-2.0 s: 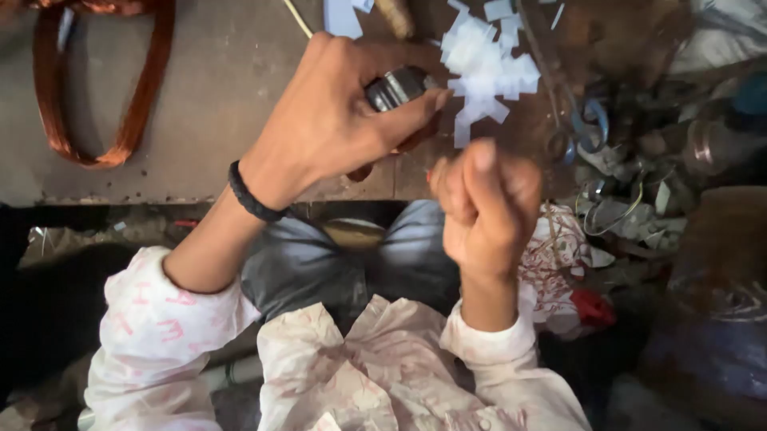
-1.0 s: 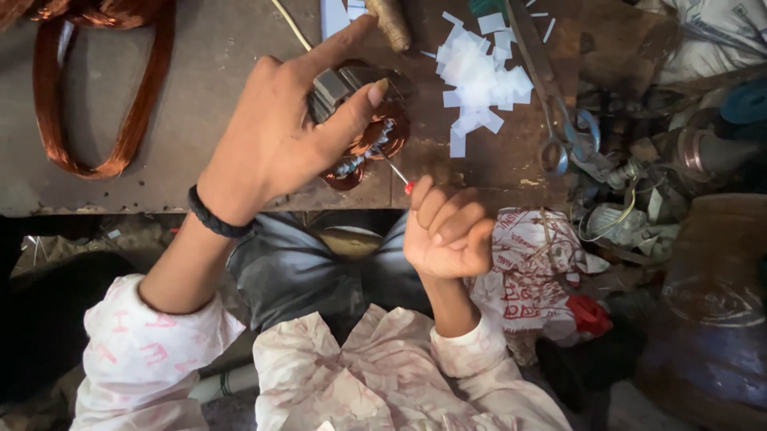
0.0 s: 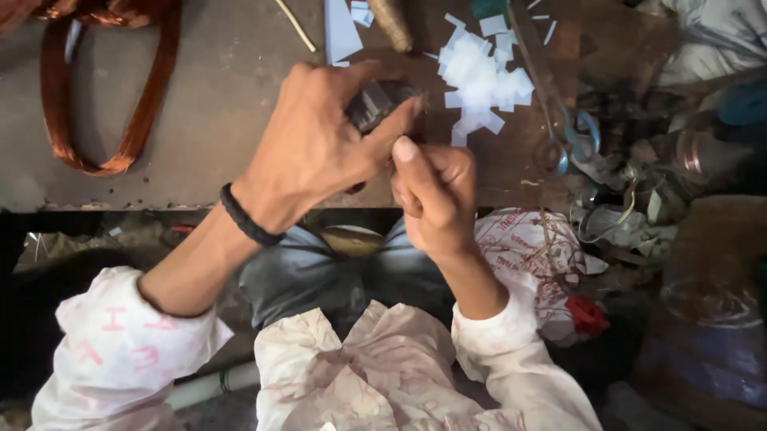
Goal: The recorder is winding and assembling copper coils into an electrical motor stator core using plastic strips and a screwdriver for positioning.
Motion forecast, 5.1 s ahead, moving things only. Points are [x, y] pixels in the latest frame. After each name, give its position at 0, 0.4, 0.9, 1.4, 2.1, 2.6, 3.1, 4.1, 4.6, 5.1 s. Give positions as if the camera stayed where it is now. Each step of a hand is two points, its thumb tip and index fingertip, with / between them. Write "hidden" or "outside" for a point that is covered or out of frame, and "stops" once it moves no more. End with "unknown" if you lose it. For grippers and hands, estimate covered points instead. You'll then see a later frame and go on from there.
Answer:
motor stator core with copper windings: [378, 114] [364, 119] [353, 120] [368, 171] [382, 150] [382, 150] [382, 150] [382, 150] [388, 154] [372, 161]
red-handled screwdriver: [397, 173] [398, 172] [399, 170] [388, 67] [374, 48] stops
copper wire coil loop: hidden hidden hidden hidden hidden hidden hidden [422, 271] [516, 246] [433, 168]
left hand: [410, 107]/[397, 79] [391, 67]/[386, 38] [353, 82]/outside [364, 179]/[308, 95] unknown
right hand: [410, 151]/[421, 204] [425, 190]/[425, 218] [449, 219]/[440, 234] [440, 52]/[406, 83] [471, 148]/[467, 147] [508, 147]/[503, 142] [475, 321]/[465, 266] [421, 259]/[473, 229] [494, 248]/[556, 228] [407, 185]/[453, 142]

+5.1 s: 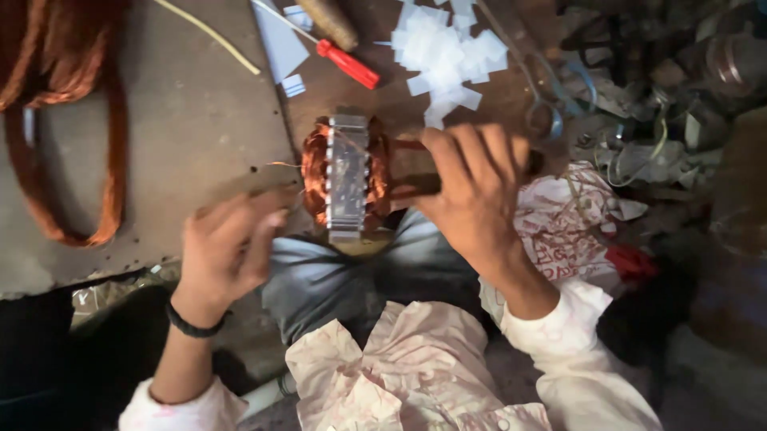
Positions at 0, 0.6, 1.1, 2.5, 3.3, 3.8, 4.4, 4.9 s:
motor stator core with copper windings: [346, 175] [342, 174] [341, 174] [346, 173] [344, 166] [348, 167] [337, 149] [327, 149]
copper wire coil loop: [413, 168] [410, 148] [408, 176] [426, 187] [423, 187] [425, 190] [421, 188] [430, 165]
small white plastic strip: hidden hidden hidden hidden [503, 165] [506, 180] [390, 209] [371, 166]
left hand: [267, 212]/[272, 195] [281, 192]/[285, 180] [286, 197]/[300, 173] [322, 227]/[311, 200] [353, 224]/[313, 186] [354, 229]/[306, 199] [347, 228]/[313, 185] [341, 230]/[321, 181]
right hand: [392, 190]/[427, 136] [410, 188]/[400, 175] [399, 184]/[396, 168] [455, 236]/[446, 221] [523, 185]/[513, 173] [518, 179]/[512, 166] [420, 213]/[402, 204] [385, 171]/[382, 160]

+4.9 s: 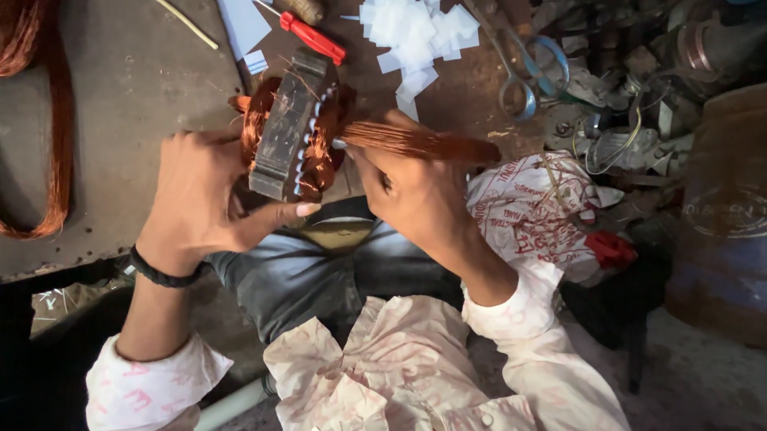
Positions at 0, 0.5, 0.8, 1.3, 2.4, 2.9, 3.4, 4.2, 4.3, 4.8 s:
motor stator core with copper windings: [291, 127] [293, 129] [302, 135] [306, 139] [307, 151] [289, 122] [297, 136] [294, 143] stops
copper wire coil loop: [401, 141] [402, 141] [397, 143] [396, 140] [369, 173] [350, 157] [350, 177] [343, 184] stops
left hand: [311, 213]/[289, 163] [310, 212]/[295, 161] [314, 210]/[297, 150] [314, 211]/[289, 138] [310, 209]/[213, 119] [282, 102]/[228, 38] [216, 159]/[246, 130] [250, 181]/[265, 174] [250, 181]/[264, 168] [256, 169]/[292, 146]
right hand: [355, 149]/[351, 137] [350, 149]/[349, 137] [354, 154]/[352, 142] [360, 149]/[358, 144] [372, 190]/[384, 163] [363, 130]/[365, 114] [364, 160]/[354, 151] [351, 167]/[334, 154] [351, 167]/[335, 151] [348, 158]/[343, 147]

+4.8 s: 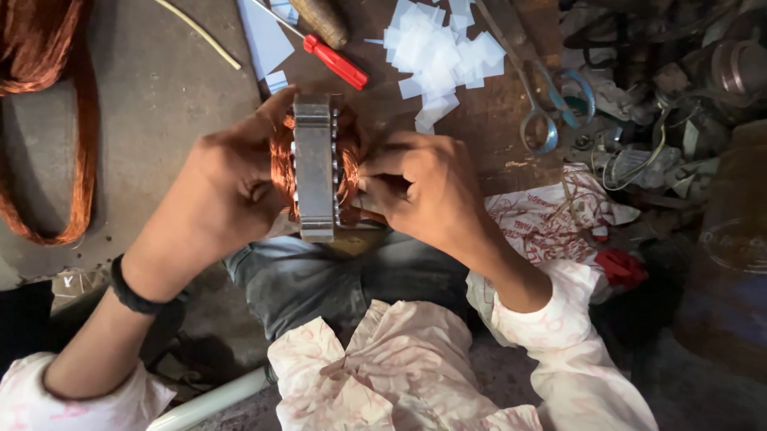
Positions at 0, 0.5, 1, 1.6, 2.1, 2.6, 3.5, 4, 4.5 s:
motor stator core with copper windings: [314, 165] [328, 170] [325, 166] [342, 142] [314, 178] [310, 174] [313, 175] [312, 172] [303, 174]
copper wire coil loop: [366, 206] [373, 198] [397, 224] [406, 230] [398, 234] [351, 227] [351, 224] [375, 237] [362, 232]
small white plastic strip: [424, 127] [424, 127] [424, 127] [466, 188] [472, 198] hidden hidden hidden hidden
left hand: [280, 189]/[317, 169] [301, 229]/[304, 176] [290, 218]/[302, 168] [364, 170]/[324, 105] [327, 231]/[312, 163] [329, 218]/[310, 165] [331, 220]/[311, 162] [330, 220]/[309, 157] [325, 214]/[298, 149]
right hand: [369, 181]/[366, 170] [367, 185]/[368, 181] [421, 176]/[409, 164] [474, 194]/[473, 189] [492, 193]/[479, 181] [359, 196]/[356, 185] [359, 191]/[357, 184] [374, 178]/[374, 168] [358, 185]/[373, 172]

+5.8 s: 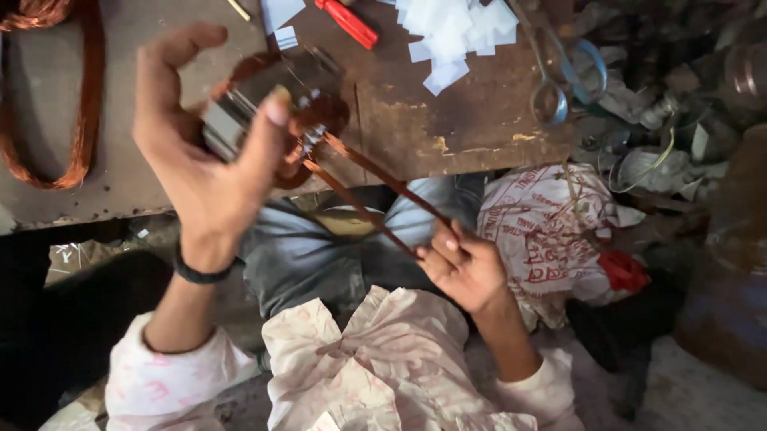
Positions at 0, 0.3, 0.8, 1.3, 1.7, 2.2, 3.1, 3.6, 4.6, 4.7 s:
motor stator core with copper windings: [273, 110] [294, 107] [327, 117] [327, 117] [327, 117] [328, 122] [347, 146] [330, 147] [347, 136] [346, 137]
copper wire coil loop: [374, 195] [407, 167] [431, 189] [403, 184] [396, 171] [379, 158] [386, 160] [409, 145] [433, 138] [435, 138]
left hand: [281, 94]/[221, 41] [292, 133]/[237, 69] [342, 257]/[305, 254] [396, 207]/[411, 196] [385, 180]/[411, 165] [292, 193]/[197, 95] [321, 187]/[337, 194] [306, 187]/[325, 191] [313, 148]/[325, 126] [313, 151]/[321, 132]
right hand: [468, 216]/[463, 240] [508, 213]/[486, 239] [491, 265]/[488, 251] [425, 209]/[449, 216] [384, 170]/[380, 101] [379, 158]/[368, 77] [408, 108]/[354, 85] [420, 195]/[398, 183] [430, 149]/[420, 141] [428, 149]/[416, 136]

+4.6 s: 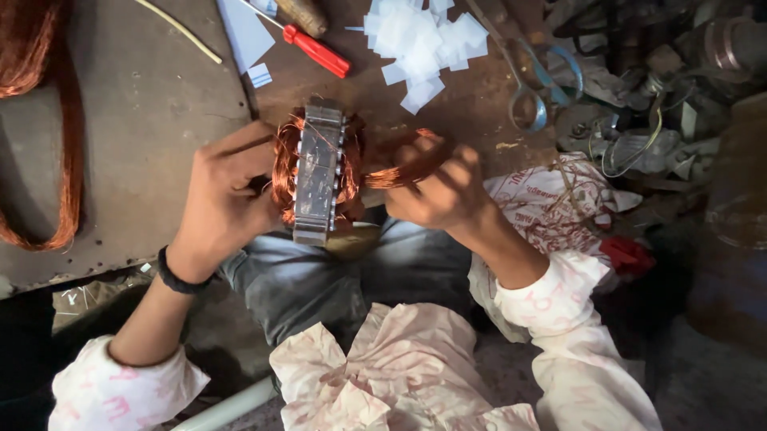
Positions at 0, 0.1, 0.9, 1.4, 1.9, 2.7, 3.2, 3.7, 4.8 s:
copper wire coil loop: [401, 162] [405, 161] [401, 164] [406, 159] [395, 135] [396, 163] [391, 157] [401, 156] [395, 178]
left hand: [285, 187]/[293, 165] [286, 188]/[291, 169] [284, 184]/[285, 169] [285, 184]/[292, 173] [280, 191]/[280, 183] [274, 184]/[282, 167] [265, 197]/[271, 185] [277, 192]/[277, 181] [309, 228]/[291, 159]
right hand: [401, 171]/[390, 166] [400, 171]/[385, 161] [385, 173]/[369, 156] [378, 173]/[382, 173] [376, 178]/[370, 161] [367, 183]/[366, 173] [363, 187]/[365, 173] [376, 185]/[377, 179] [447, 190]/[453, 137]

